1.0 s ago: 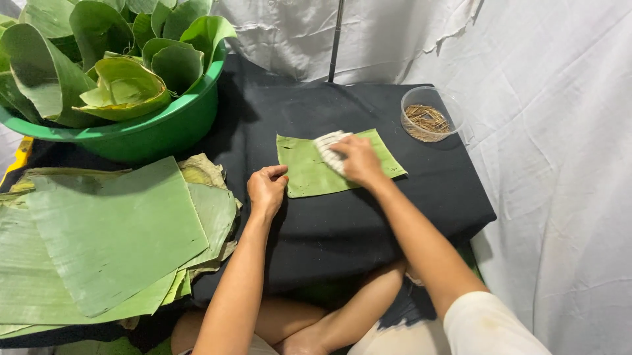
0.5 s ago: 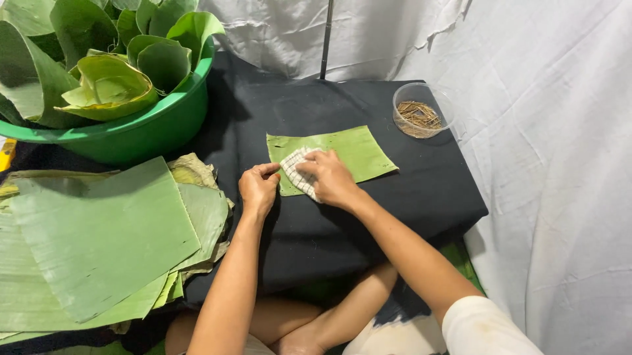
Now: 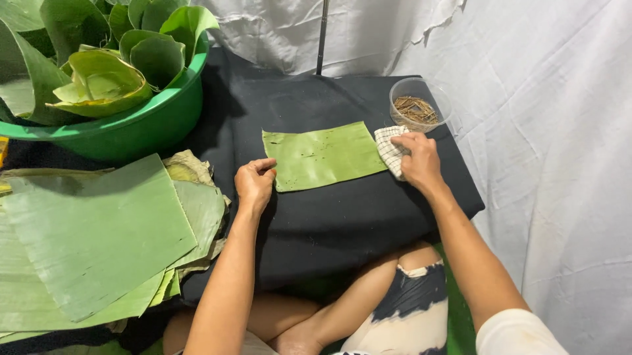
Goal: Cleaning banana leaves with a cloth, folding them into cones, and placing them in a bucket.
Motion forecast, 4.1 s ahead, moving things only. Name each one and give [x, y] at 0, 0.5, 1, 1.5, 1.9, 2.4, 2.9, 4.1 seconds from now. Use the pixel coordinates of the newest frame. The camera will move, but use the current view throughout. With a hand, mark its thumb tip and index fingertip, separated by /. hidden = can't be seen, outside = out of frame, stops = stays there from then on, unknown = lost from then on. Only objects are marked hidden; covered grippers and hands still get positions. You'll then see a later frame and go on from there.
white checkered cloth: [394, 150] [347, 157] [352, 158] [348, 153] [311, 151] [307, 150] [350, 148] [295, 152]
left hand: [274, 175]/[274, 163] [274, 176]/[275, 165] [296, 170]/[295, 158] [365, 168]/[360, 149] [327, 162]/[324, 145] [320, 162]/[319, 145] [365, 161]/[363, 145] [310, 167]/[305, 148]
right hand: [411, 160]/[390, 142] [362, 157]/[349, 141] [382, 165]/[381, 150] stops

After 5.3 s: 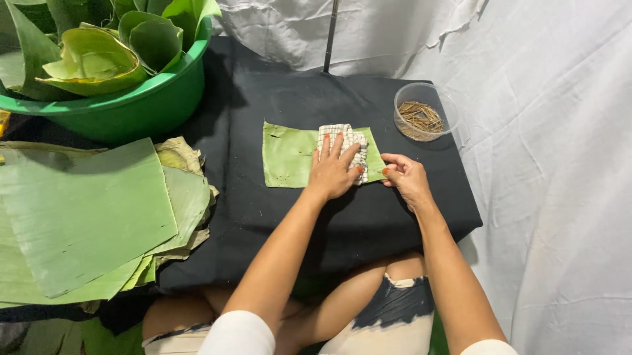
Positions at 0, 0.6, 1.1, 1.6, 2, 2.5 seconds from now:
white checkered cloth: [343, 152] [335, 159] [393, 164] [405, 171] [405, 171] [398, 158]
left hand: [360, 168]/[356, 146] [276, 166]/[267, 143] [262, 162]/[249, 138] [262, 160]/[265, 152] [262, 152]/[264, 141] [264, 167]/[267, 155]
right hand: [384, 173]/[383, 156] [326, 172]/[335, 152] [401, 170]/[399, 157] [360, 158]/[365, 142] [389, 149]/[382, 139] [401, 169]/[409, 147]

